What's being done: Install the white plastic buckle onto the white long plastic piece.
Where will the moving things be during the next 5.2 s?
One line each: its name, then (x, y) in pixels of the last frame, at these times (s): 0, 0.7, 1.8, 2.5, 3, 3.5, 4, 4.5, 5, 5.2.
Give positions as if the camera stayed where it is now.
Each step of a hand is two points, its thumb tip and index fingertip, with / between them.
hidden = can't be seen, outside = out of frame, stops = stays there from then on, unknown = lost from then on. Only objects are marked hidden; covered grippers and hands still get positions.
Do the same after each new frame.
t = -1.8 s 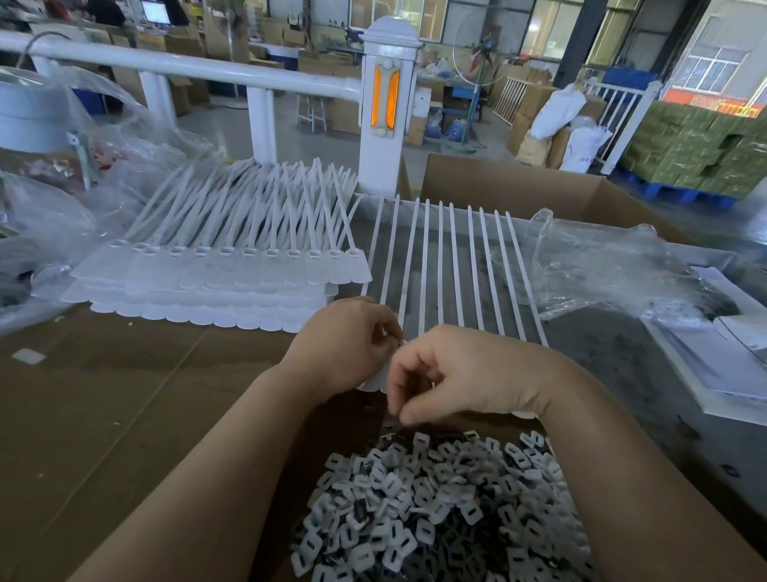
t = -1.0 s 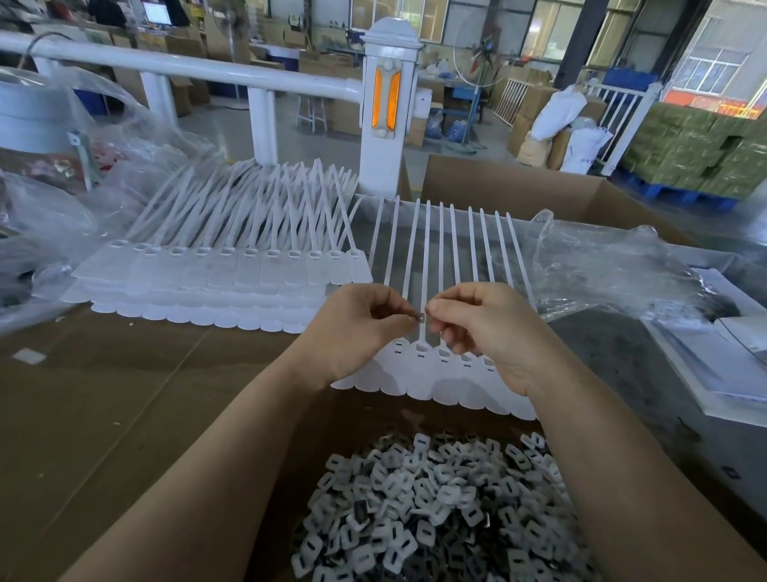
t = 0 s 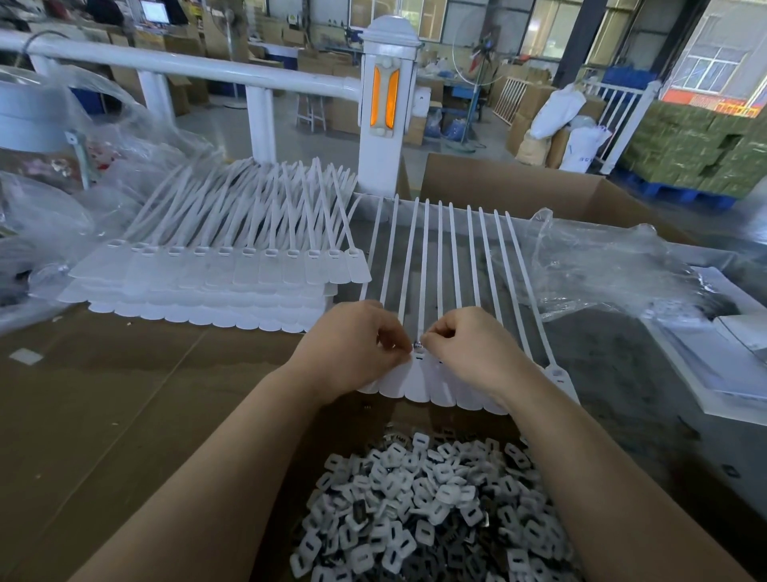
small white plastic buckle: hidden hidden hidden (428, 439) (415, 424) (411, 421) (415, 396) (421, 358) (437, 327) (425, 337)
left hand: (410, 351)/(416, 349) (410, 345)/(423, 335) (429, 383)/(437, 380) (429, 430)/(429, 421) (423, 412)/(424, 416) (413, 408)/(419, 410) (413, 390)/(416, 376) (417, 391)/(417, 383) (402, 344)/(405, 346) (406, 342)/(411, 339)
right hand: (423, 331)/(425, 350) (424, 336)/(422, 349) (432, 323)/(428, 328) (430, 316)/(427, 328) (426, 324)/(424, 333) (418, 340)/(420, 348) (413, 417)/(417, 398) (423, 359)/(425, 361) (438, 316)/(438, 325) (427, 328)/(426, 335)

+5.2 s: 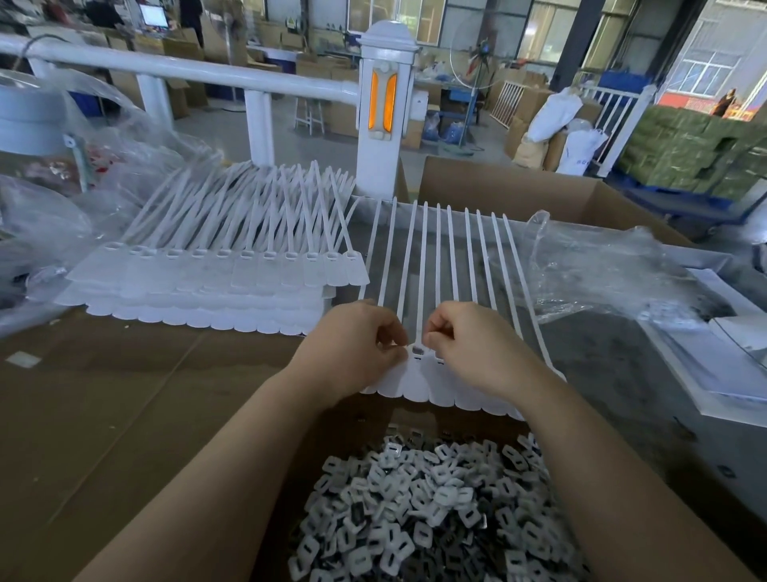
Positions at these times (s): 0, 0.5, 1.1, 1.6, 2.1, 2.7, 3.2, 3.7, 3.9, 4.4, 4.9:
left hand: (404, 345)/(409, 342) (401, 342)/(411, 343) (401, 342)/(411, 341) (404, 342)/(414, 342) (405, 343)/(428, 341) (412, 346)/(434, 337) (468, 452)/(479, 422) (458, 400)/(457, 401) (422, 325)/(419, 331) (421, 324)/(420, 329) (428, 321)/(429, 325)
right hand: (425, 331)/(423, 338) (422, 333)/(416, 337) (419, 333)/(415, 340) (418, 340)/(412, 343) (434, 321)/(427, 320) (427, 326)/(420, 326) (430, 325)/(422, 333) (442, 367)/(437, 368) (427, 425)/(419, 416) (406, 438)/(404, 435) (437, 322)/(434, 325)

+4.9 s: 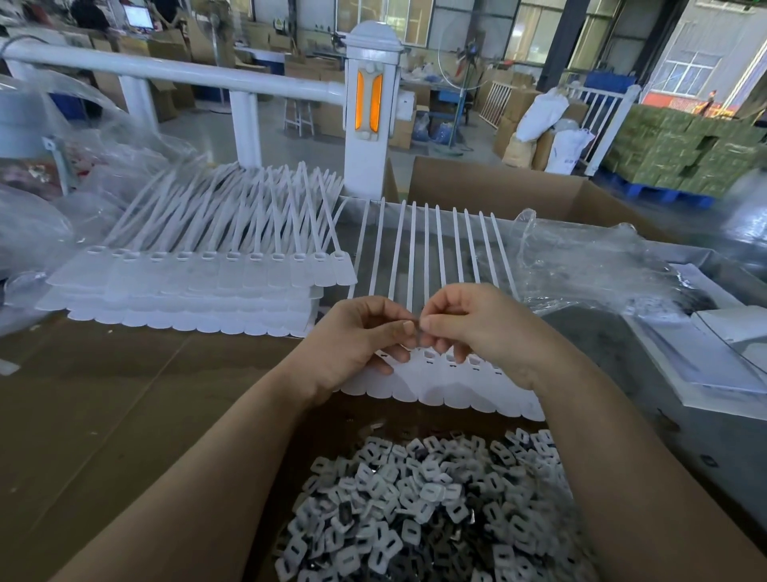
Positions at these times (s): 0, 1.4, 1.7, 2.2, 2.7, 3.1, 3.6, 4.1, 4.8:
small metal locking clip: (418, 328) (429, 352) (429, 353) (430, 354) (431, 355) (431, 355) hidden hidden hidden
small white plastic buckle: hidden hidden hidden hidden (443, 452) (427, 335) (427, 334) (431, 348) (427, 354)
left hand: (413, 323)/(414, 327) (419, 357)/(424, 350) (423, 359)/(428, 352) (421, 372)/(432, 363) (439, 449)/(447, 440) (425, 340)/(430, 335) (422, 334)/(426, 330) (412, 348)/(419, 342) (414, 352)/(423, 344)
right hand: (422, 323)/(419, 327) (439, 347)/(446, 367) (433, 347)/(443, 366) (444, 342)/(439, 351) (437, 337)/(436, 350) (426, 327)/(426, 345) (422, 326)/(423, 332) (434, 332)/(433, 338) (429, 343)/(429, 344)

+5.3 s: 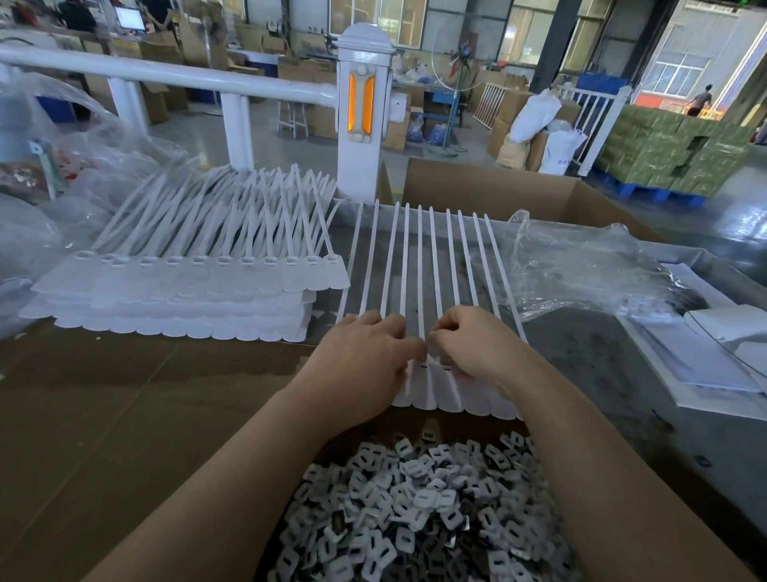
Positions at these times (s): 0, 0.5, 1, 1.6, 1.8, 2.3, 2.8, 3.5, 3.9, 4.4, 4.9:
small metal locking clip: hidden hidden hidden (417, 331) (419, 332) (446, 350) (444, 361) stops
left hand: (413, 351)/(436, 339) (418, 361)/(437, 351) (436, 436)/(443, 433) (413, 332)/(418, 332) (413, 335)/(417, 329) (431, 367)/(431, 344) (430, 368)/(445, 340) (431, 368)/(443, 351) (472, 454)/(475, 432) (467, 445)/(467, 442) (484, 455)/(484, 444)
right hand: (434, 332)/(428, 336) (434, 331)/(428, 338) (437, 333)/(435, 345) (414, 325)/(414, 341) (417, 331)/(416, 336) (456, 347)/(451, 348) (453, 360)/(450, 361) (456, 357)/(451, 355) (460, 357)/(454, 358) (456, 357)/(455, 357) (454, 355)/(453, 355)

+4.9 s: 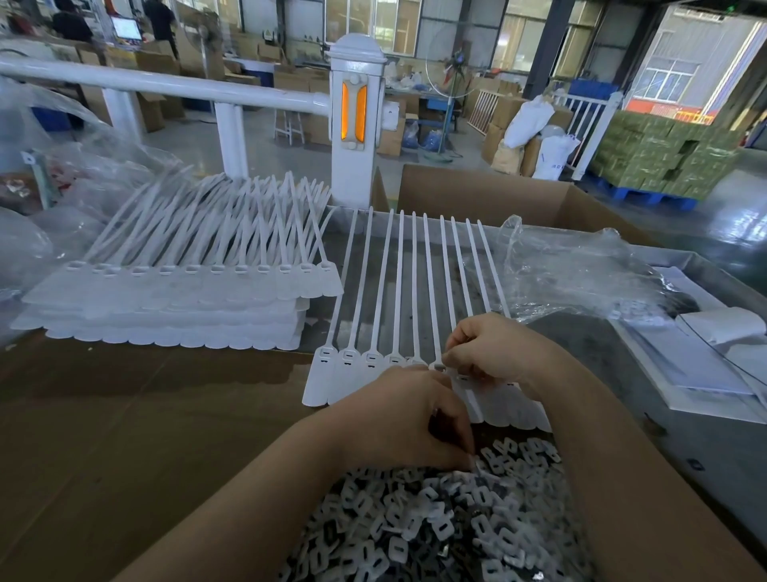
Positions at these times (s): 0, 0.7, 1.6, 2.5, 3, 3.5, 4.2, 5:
white plastic seal-tie strip sheet: (418, 319) (416, 316) (417, 319) (417, 319) (414, 318) (399, 313) stops
small white plastic buckle: (476, 463) (419, 332) (439, 364) (440, 365) hidden hidden hidden hidden
left hand: (476, 461)/(476, 450) (414, 330)/(415, 335) (426, 366)/(431, 361) (425, 368)/(448, 351) (418, 367)/(441, 353) (416, 377)/(434, 364) (450, 420)/(454, 420) (405, 343)/(403, 336)
right hand: (447, 361)/(446, 361) (426, 329)/(423, 333) (442, 349)/(445, 359) (454, 349)/(443, 354) (435, 348)/(430, 354) (424, 349)/(417, 350) (426, 345)/(421, 353) (412, 345)/(410, 345)

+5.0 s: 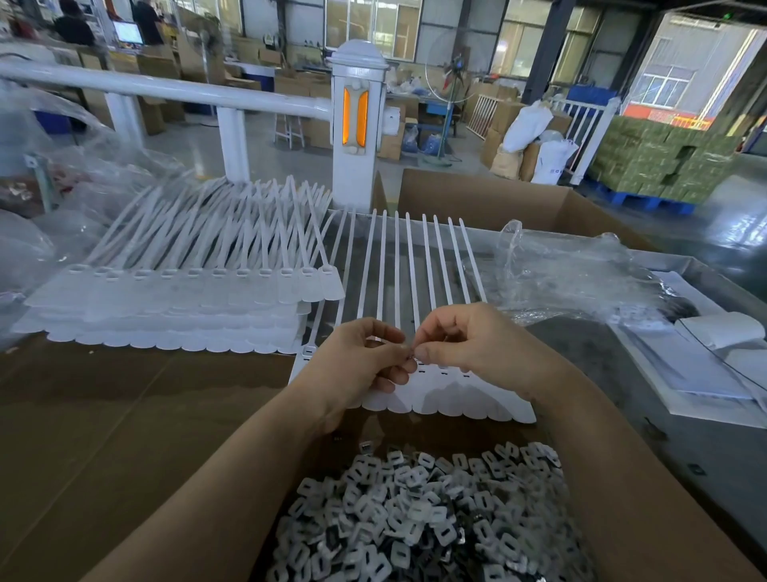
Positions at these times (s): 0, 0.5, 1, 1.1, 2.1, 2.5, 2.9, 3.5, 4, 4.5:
small metal locking clip: (413, 356) (417, 348) (441, 362) (440, 362) (438, 363) (438, 363) (438, 363) (438, 363) (438, 363) hidden
small metal locking clip: hidden hidden hidden hidden hidden hidden hidden (423, 464) (421, 448) (413, 351)
left hand: (407, 347)/(405, 340) (412, 347)/(407, 334) (410, 369)/(412, 344) (410, 368)/(411, 343) (458, 489)/(467, 449) (426, 481)/(434, 470) (423, 457)/(402, 447) (426, 465)/(424, 452) (425, 437)/(420, 442) (401, 349)/(413, 362)
right hand: (414, 350)/(412, 349) (419, 338)/(418, 352) (444, 351)/(447, 361) (442, 350)/(443, 361) (445, 349)/(444, 356) (443, 347)/(445, 356) (442, 346)/(444, 357) (442, 346)/(444, 356) (435, 345)/(437, 352) (411, 357)/(410, 344)

